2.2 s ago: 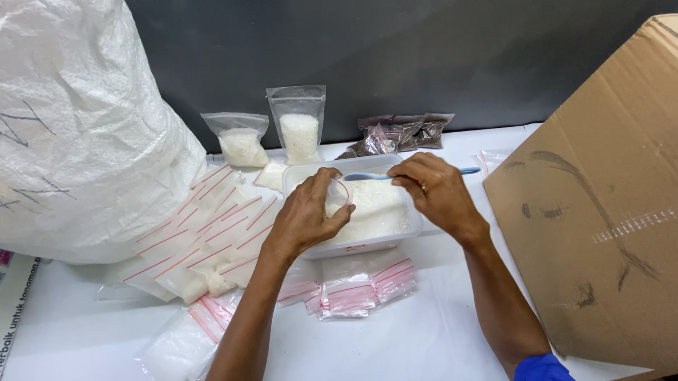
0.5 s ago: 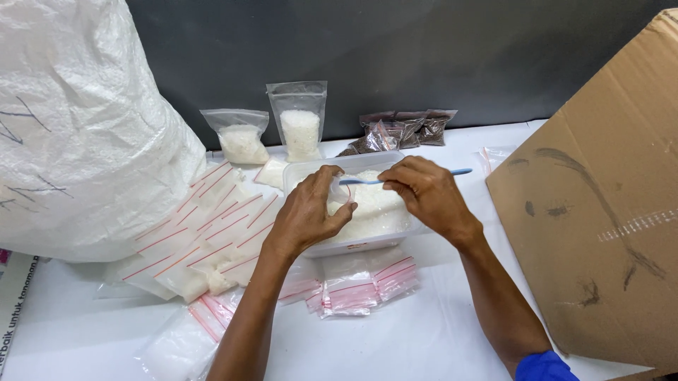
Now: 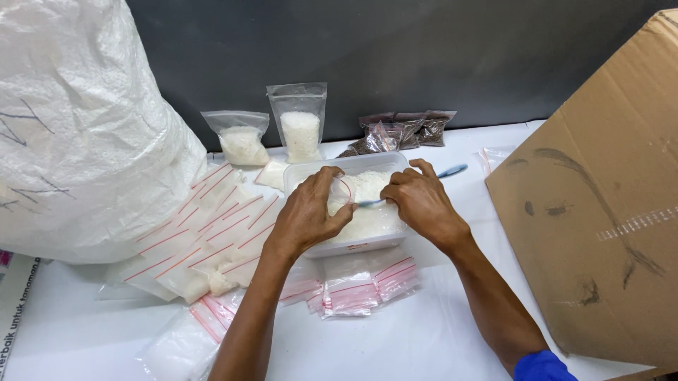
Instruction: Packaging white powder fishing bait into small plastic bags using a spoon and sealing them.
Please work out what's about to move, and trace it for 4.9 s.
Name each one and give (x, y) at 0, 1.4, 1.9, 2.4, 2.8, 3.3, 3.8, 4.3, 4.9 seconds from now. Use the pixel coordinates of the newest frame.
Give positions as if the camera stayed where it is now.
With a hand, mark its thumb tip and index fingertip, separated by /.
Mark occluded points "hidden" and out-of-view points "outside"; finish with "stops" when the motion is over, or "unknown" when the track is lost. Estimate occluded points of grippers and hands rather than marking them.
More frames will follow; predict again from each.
small red-striped zip bag: (338, 195) (339, 196) (338, 194) (339, 195) (339, 196) (340, 195) (375, 194) (373, 183) (367, 191)
left hand: (352, 209)/(341, 175) (352, 210)/(342, 176) (352, 209)/(341, 174) (350, 211)/(342, 177) (342, 212)/(341, 176) (351, 212)/(343, 175) (372, 233)/(360, 185) (380, 213)/(370, 196) (359, 195)/(361, 197)
right hand: (391, 197)/(387, 201) (384, 184)/(379, 181) (383, 207)/(381, 207) (363, 199)/(358, 188) (349, 218)/(337, 211) (352, 209)/(340, 203) (389, 194)/(381, 185) (392, 189)/(411, 132) (375, 186)/(368, 186)

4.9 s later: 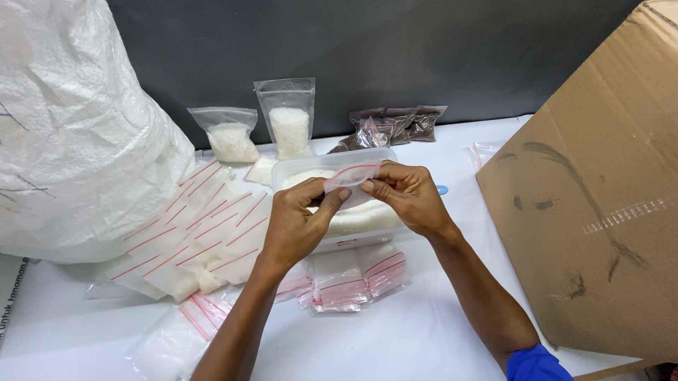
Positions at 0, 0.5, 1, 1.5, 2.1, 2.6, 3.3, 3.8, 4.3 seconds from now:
small red-striped zip bag: (353, 186) (348, 193) (347, 197) (348, 200) (353, 203) (349, 206) (322, 219) (199, 302) (172, 301)
left hand: (344, 190)/(347, 192) (336, 189)/(340, 191) (334, 188)/(341, 184) (338, 189)/(345, 188) (345, 194)/(350, 191) (343, 194)/(345, 196) (303, 210)/(303, 214) (171, 299)/(172, 293) (143, 299)/(146, 298)
right hand: (361, 182)/(354, 181) (361, 183)/(353, 177) (364, 183)/(359, 177) (356, 191)/(354, 180) (357, 193)/(358, 188) (354, 193)/(351, 191) (339, 200)/(336, 199) (217, 288)/(210, 287) (187, 287)/(183, 282)

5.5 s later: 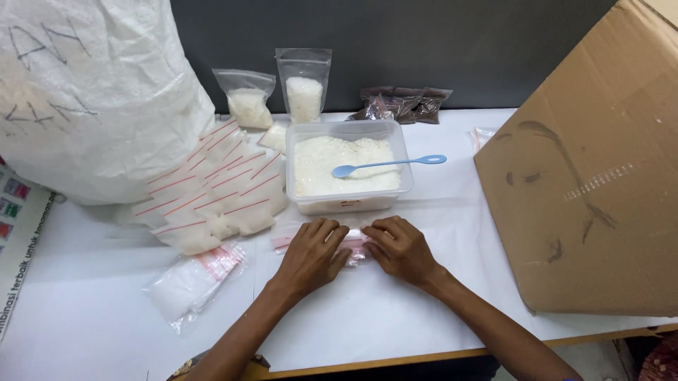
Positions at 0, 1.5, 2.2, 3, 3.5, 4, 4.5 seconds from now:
left hand: (346, 251)/(347, 232) (336, 248)/(343, 246) (347, 262)/(351, 257) (337, 251)/(341, 247) (339, 255)/(342, 249) (334, 252)/(342, 242) (335, 243)/(336, 243)
right hand: (367, 241)/(363, 231) (357, 256)/(350, 252) (357, 275)/(357, 247) (356, 261)/(368, 256) (357, 252)/(357, 247) (357, 254)/(357, 241) (357, 250)/(359, 233)

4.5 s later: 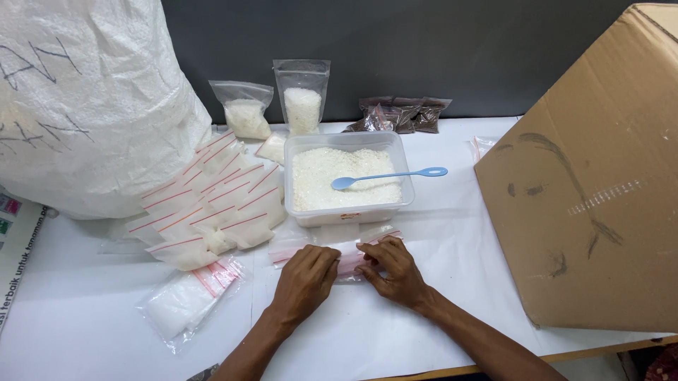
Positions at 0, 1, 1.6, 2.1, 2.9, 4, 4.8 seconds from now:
small red-striped zip bag: (347, 252) (349, 124) (345, 132) (352, 133) (349, 132) (349, 139) (341, 129)
left hand: (335, 259)/(336, 259) (343, 130)/(350, 120) (343, 134)/(341, 122) (352, 141)/(348, 128) (353, 142)/(347, 134) (350, 142)/(352, 132) (351, 143)/(355, 131)
right hand: (357, 265)/(359, 248) (352, 134)/(349, 117) (344, 146)/(340, 123) (357, 147)/(357, 126) (352, 148)/(356, 138) (347, 154)/(351, 144) (357, 143)/(356, 138)

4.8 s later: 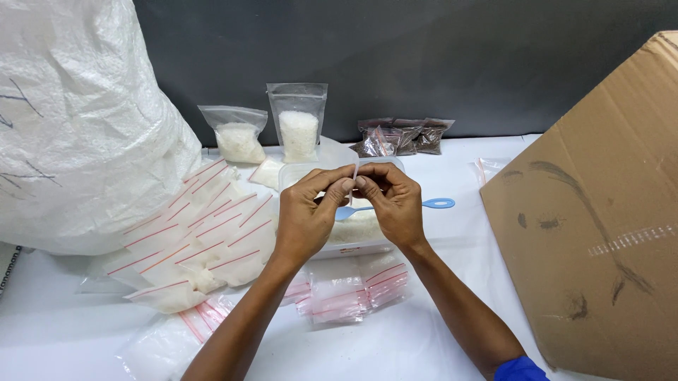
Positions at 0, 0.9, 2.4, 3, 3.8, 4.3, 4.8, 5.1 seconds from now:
small red-striped zip bag: (341, 163) (344, 164) (351, 163) (343, 168) (345, 171) (352, 181) (348, 184) (344, 183)
left hand: (351, 180)/(356, 167) (347, 177)/(349, 171) (349, 177)/(348, 178) (340, 182)/(345, 178) (338, 190)/(348, 168) (363, 206)/(364, 158) (357, 206)/(350, 154) (351, 197)/(346, 153)
right hand: (358, 177)/(357, 171) (355, 183)/(363, 167) (346, 188)/(352, 175) (355, 185)/(354, 175) (371, 180)/(363, 162) (367, 182)/(355, 171) (365, 176)/(372, 162) (340, 198)/(350, 184)

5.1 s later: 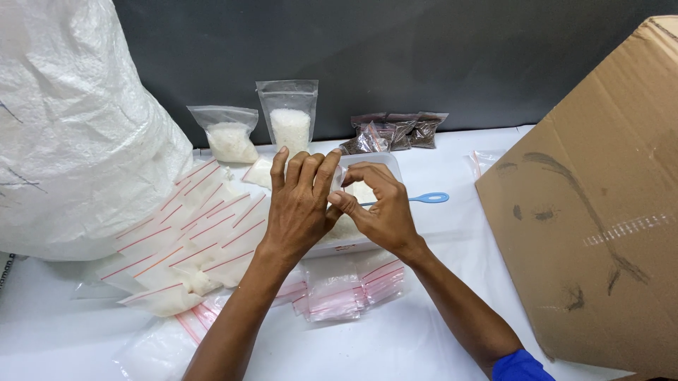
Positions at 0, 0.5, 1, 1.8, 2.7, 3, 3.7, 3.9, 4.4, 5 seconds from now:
blue plastic spoon: (389, 201) (389, 201) (389, 201) (389, 201) (386, 203) (391, 181) (397, 185) (413, 177) (390, 172) (386, 187)
small red-striped zip bag: (336, 180) (335, 180) (330, 178) (334, 179) (314, 173) (314, 173) (327, 187) stops
left hand: (345, 194)/(337, 150) (329, 183)/(333, 149) (310, 177)/(317, 150) (346, 199)/(340, 156) (339, 180)/(312, 142) (338, 180)/(313, 143) (345, 202)/(334, 156) (345, 209)/(337, 163) stops
right hand: (332, 196)/(342, 181) (344, 183)/(342, 188) (349, 181)/(344, 186) (340, 185)/(330, 185) (365, 206)/(361, 206) (372, 191)/(367, 192) (375, 192)/(367, 195) (392, 182)/(387, 182) (366, 181)/(361, 176) (364, 206)/(362, 209)

